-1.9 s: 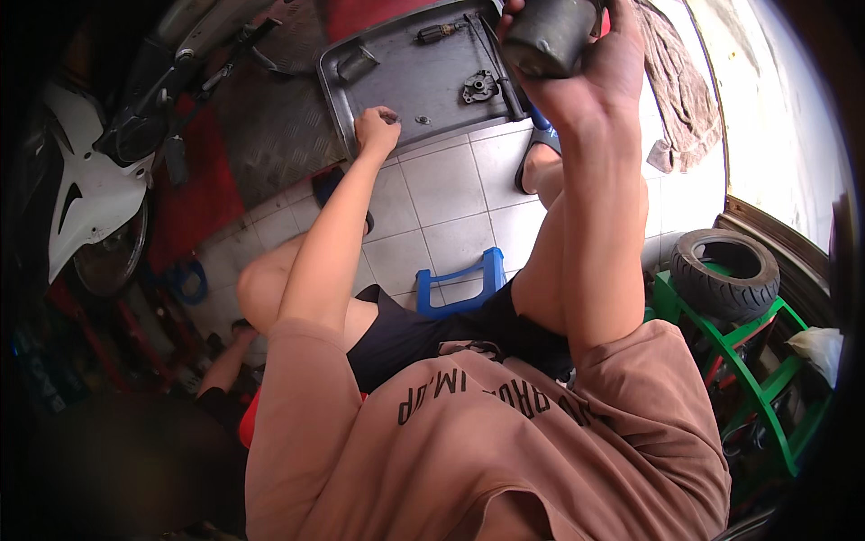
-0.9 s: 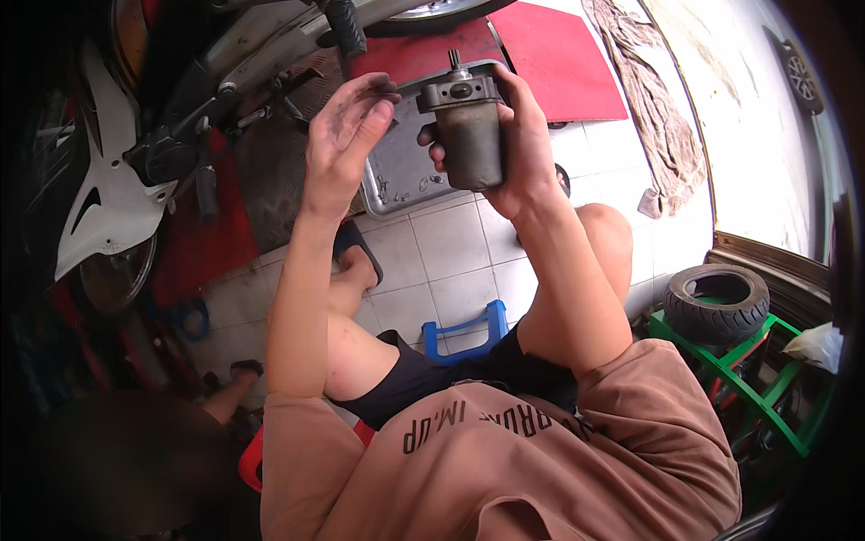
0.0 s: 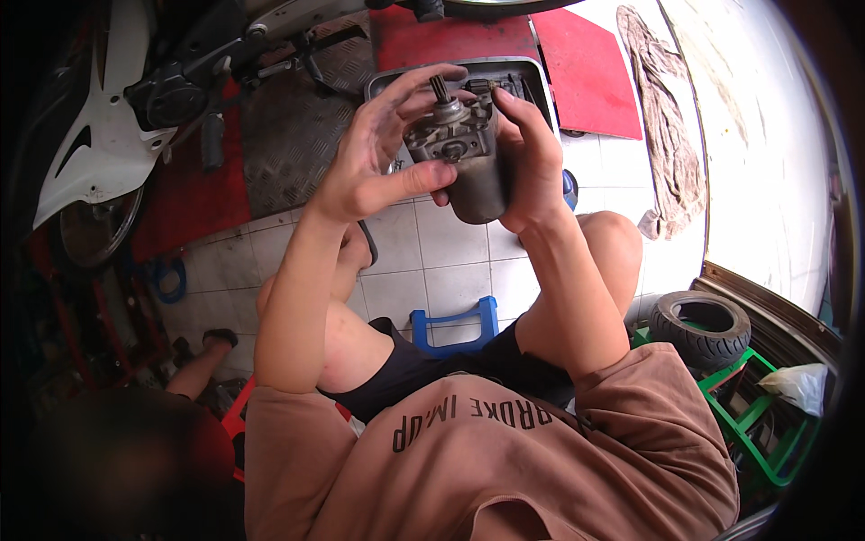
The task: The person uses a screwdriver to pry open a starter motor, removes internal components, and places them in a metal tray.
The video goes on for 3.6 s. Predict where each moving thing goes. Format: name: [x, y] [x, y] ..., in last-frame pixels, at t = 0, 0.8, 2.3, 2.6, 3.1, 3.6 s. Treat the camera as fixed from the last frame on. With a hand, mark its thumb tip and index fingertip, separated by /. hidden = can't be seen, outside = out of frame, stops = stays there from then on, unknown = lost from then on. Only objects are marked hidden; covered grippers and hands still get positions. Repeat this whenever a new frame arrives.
dark cylindrical starter motor housing: [477, 185] [488, 196] [467, 187] [466, 188] [459, 205] [485, 181]
silver motor end cap with brushes: [450, 134] [449, 160] [433, 125] [433, 125] [340, 82] [339, 85]
motor armature with splined shaft: [441, 91] [433, 121] [411, 102] [410, 102] [423, 165] [474, 134]
left hand: [457, 179]/[462, 72] [482, 239]/[493, 86] [457, 142]/[448, 72] [455, 136]/[446, 73] [299, 58]/[339, 42] [272, 60]/[383, 43]
right hand: [507, 87]/[431, 110] [504, 106]/[443, 114] [483, 92]/[419, 154] [478, 92]/[419, 155] [445, 119]/[412, 180] [505, 109]/[451, 151]

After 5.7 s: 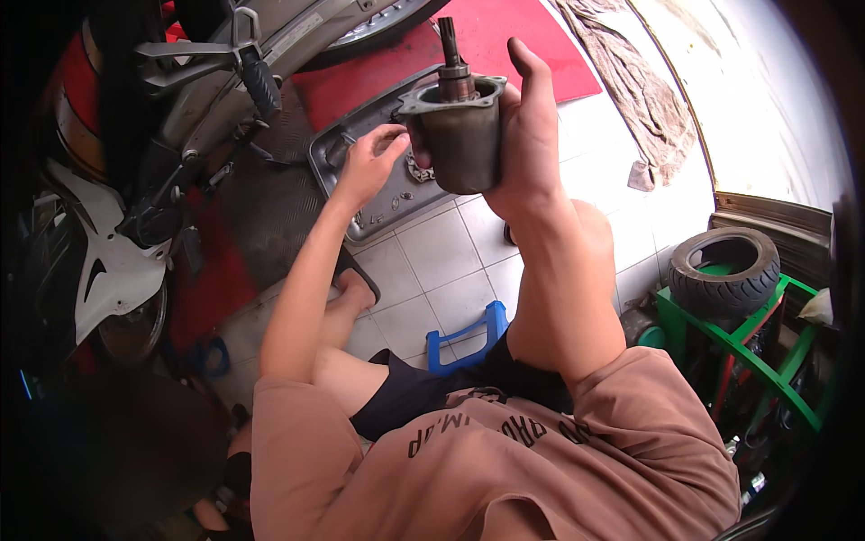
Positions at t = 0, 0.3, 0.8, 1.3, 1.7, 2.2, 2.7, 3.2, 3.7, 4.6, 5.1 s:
dark cylindrical starter motor housing: [461, 138] [366, 230] [332, 246] [342, 244] [339, 243] [345, 237] [374, 238] [469, 108] [507, 100] [510, 88] [407, 114]
motor armature with splined shaft: [456, 81] [352, 200] [321, 214] [330, 214] [325, 208] [306, 206] [282, 178] [360, 190] [382, 151] [415, 109] [412, 110]
left hand: [410, 142]/[406, 130] [285, 189]/[306, 144] [326, 234]/[311, 193] [339, 237]/[327, 208] [331, 216]/[330, 197] [260, 204]/[270, 188] [256, 169]/[267, 163] [370, 176]/[370, 178] [380, 163]/[383, 145] [416, 124]/[412, 104] [453, 136]/[435, 105]
right hand: [519, 49]/[422, 87] [360, 123]/[343, 184] [320, 155]/[315, 217] [322, 161]/[332, 216] [325, 151]/[310, 197] [313, 156]/[355, 222] [476, 196]/[360, 210] [565, 11]/[441, 61] [598, 39]/[487, 45] [560, 62]/[499, 47] [492, 42]/[435, 58]

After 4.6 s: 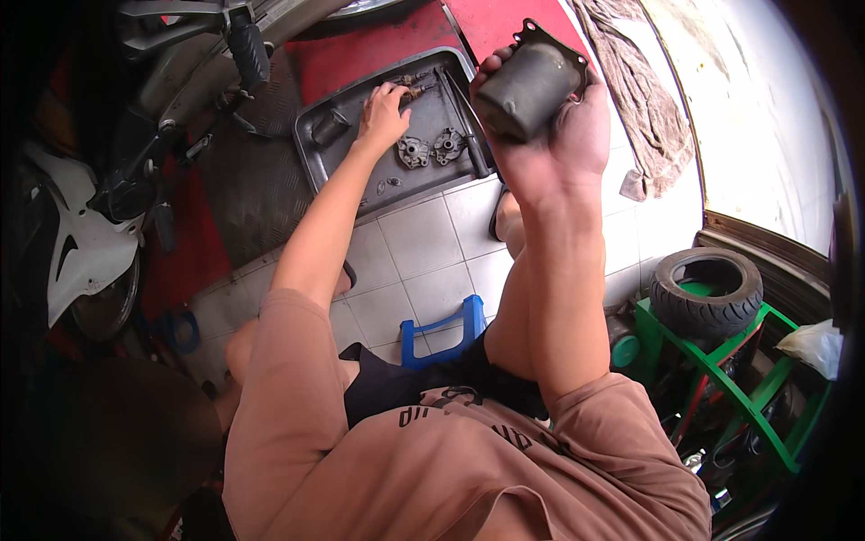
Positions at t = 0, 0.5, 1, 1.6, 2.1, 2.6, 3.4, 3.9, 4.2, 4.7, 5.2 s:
dark cylindrical starter motor housing: [527, 87] [409, 102] [339, 160] [339, 146] stops
left hand: [410, 108]/[407, 86] [456, 131]/[438, 94] [347, 173]/[330, 152] [333, 160]/[318, 135] [269, 270]/[272, 270] [332, 288]/[344, 279] [332, 283]/[343, 274] [330, 284]/[340, 276] [330, 286]/[340, 279] [325, 284]/[336, 276] [300, 302]/[303, 287]
right hand: [584, 67]/[522, 41] [520, 34]/[448, 43] [516, 25]/[475, 25] [521, 25]/[477, 25] [436, 22]/[411, 19] [354, 50]/[378, 21] [359, 37]/[386, 5] [367, 40]/[395, 7] [391, 27]/outside [414, 12]/outside [438, 12]/outside

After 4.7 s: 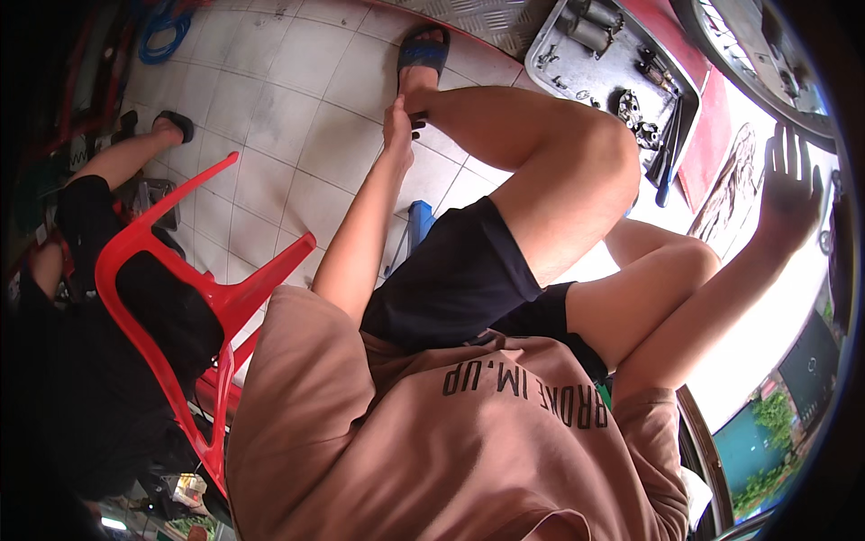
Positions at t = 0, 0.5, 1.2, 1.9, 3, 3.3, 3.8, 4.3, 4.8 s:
blue-handled screwdriver: [668, 169] [668, 169] [668, 169] [668, 169] [664, 169] [664, 167] [698, 155] [715, 141] [712, 140]
left hand: [398, 97]/[412, 102] [341, 90]/[368, 79] [299, 73]/[334, 48] outside [617, 73]/[613, 48] [591, 75]/[586, 53] stops
right hand: [811, 162]/[797, 137] [813, 177]/[800, 150] [807, 209]/[794, 181] [738, 155]/[727, 150] [646, 177]/[642, 181] [651, 173]/[645, 179] [686, 161]/[688, 165] [711, 138]/[714, 142] [710, 141]/[714, 141]

